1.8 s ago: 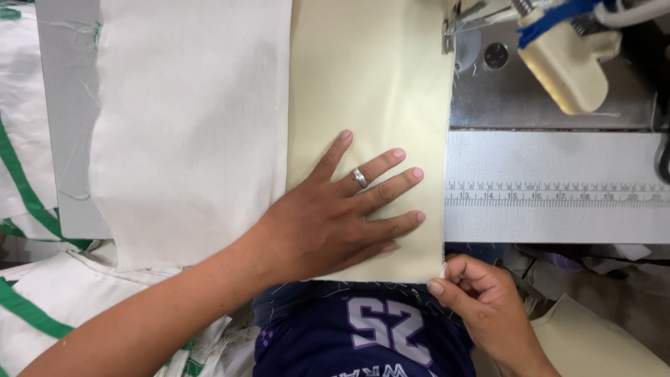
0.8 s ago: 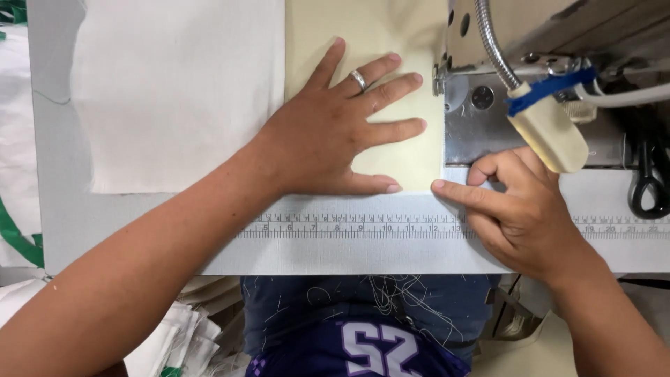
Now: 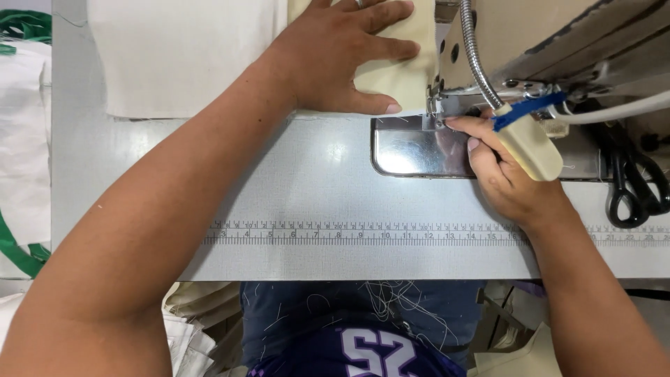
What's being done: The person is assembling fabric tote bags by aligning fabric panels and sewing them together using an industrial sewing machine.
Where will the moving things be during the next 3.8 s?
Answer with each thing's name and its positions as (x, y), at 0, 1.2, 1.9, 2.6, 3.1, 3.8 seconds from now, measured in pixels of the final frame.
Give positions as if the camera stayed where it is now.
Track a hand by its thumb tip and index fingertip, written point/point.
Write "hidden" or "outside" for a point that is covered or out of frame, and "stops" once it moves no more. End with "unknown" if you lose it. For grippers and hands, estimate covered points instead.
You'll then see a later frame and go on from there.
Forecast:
white and beige two-tone fabric panel: (262, 31) (276, 204) (276, 153) (279, 67) outside outside
left hand: (397, 110)/(418, 48) (406, 200)/(407, 131) (417, 268)/(429, 196) (406, 203)/(417, 139) (374, 38)/outside outside
right hand: (480, 140)/(454, 125) (478, 143)/(441, 128) (436, 193)/(434, 162) (455, 164)/(458, 133) (456, 170)/(462, 141) (449, 174)/(457, 151)

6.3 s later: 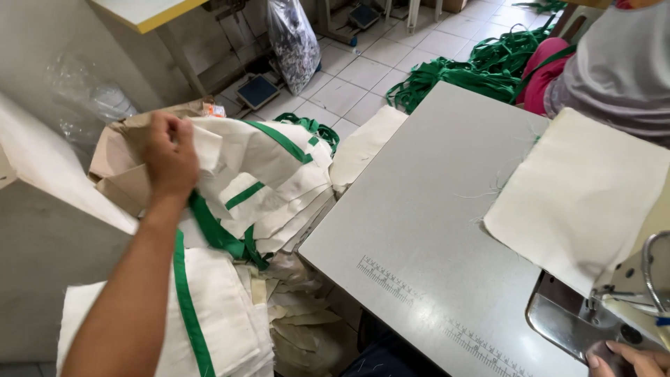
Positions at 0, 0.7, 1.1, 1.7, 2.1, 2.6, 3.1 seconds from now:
white bag panel with green handle: (246, 168) (364, 255) (416, 247) (461, 264) (473, 293) (438, 260) (454, 258)
left hand: (184, 121)/(182, 130) (518, 150)/(456, 129) (452, 201)/(439, 192) (451, 342)/(478, 291) (382, 293)/(348, 249) (357, 228)/(348, 222) (475, 284)/(486, 222)
right hand: (593, 359)/(609, 345) (595, 369)/(612, 353) (600, 363)/(615, 355) outside/(422, 347) outside/(567, 354) (471, 372)/(493, 339) (478, 371)/(495, 327)

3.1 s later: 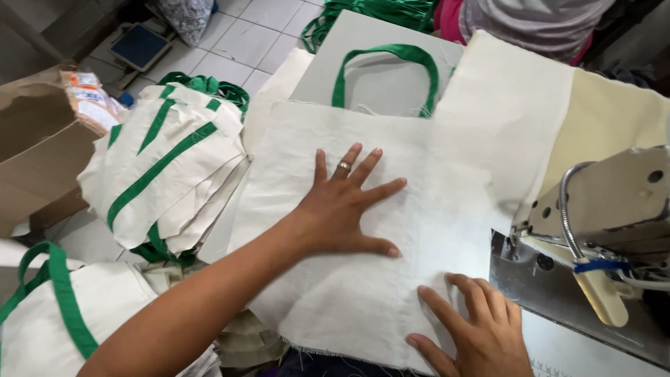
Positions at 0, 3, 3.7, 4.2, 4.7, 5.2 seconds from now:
white bag panel with green handle: (372, 230) (367, 83) stops
beige fabric sheet: hidden outside (385, 264) (280, 310) (328, 160) (332, 203)
right hand: (413, 337)/(425, 288) outside outside outside/(533, 350) (564, 252)/(569, 236) (444, 302)/(439, 290)

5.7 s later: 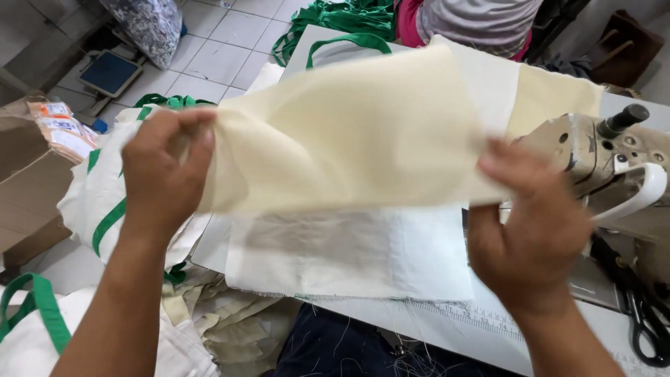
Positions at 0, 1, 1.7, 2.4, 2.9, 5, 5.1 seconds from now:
beige fabric sheet: (345, 136) (358, 193) (349, 191) (347, 191) (364, 194) (356, 187) (356, 187)
plain white fabric piece: (262, 82) (262, 82) (262, 82) (262, 82) (262, 82) (221, 97) (199, 94)
left hand: (206, 133)/(214, 120) (241, 220)/(241, 197) (242, 225)/(243, 202) (243, 228)/(239, 197) (233, 259)/(206, 249) (221, 124)/(226, 126) (202, 115)/(205, 115)
right hand: (485, 177)/(487, 167) (474, 279)/(461, 271) (468, 290)/(459, 278) (461, 302)/(459, 291) (459, 297)/(466, 284) unknown

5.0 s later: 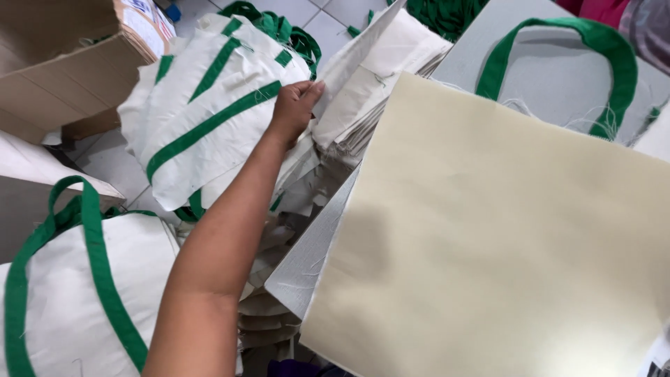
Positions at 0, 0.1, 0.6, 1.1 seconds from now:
plain white fabric piece: (351, 61) (336, 59) (344, 218) hidden
left hand: (325, 84)/(329, 88) (313, 74)/(316, 73) unknown

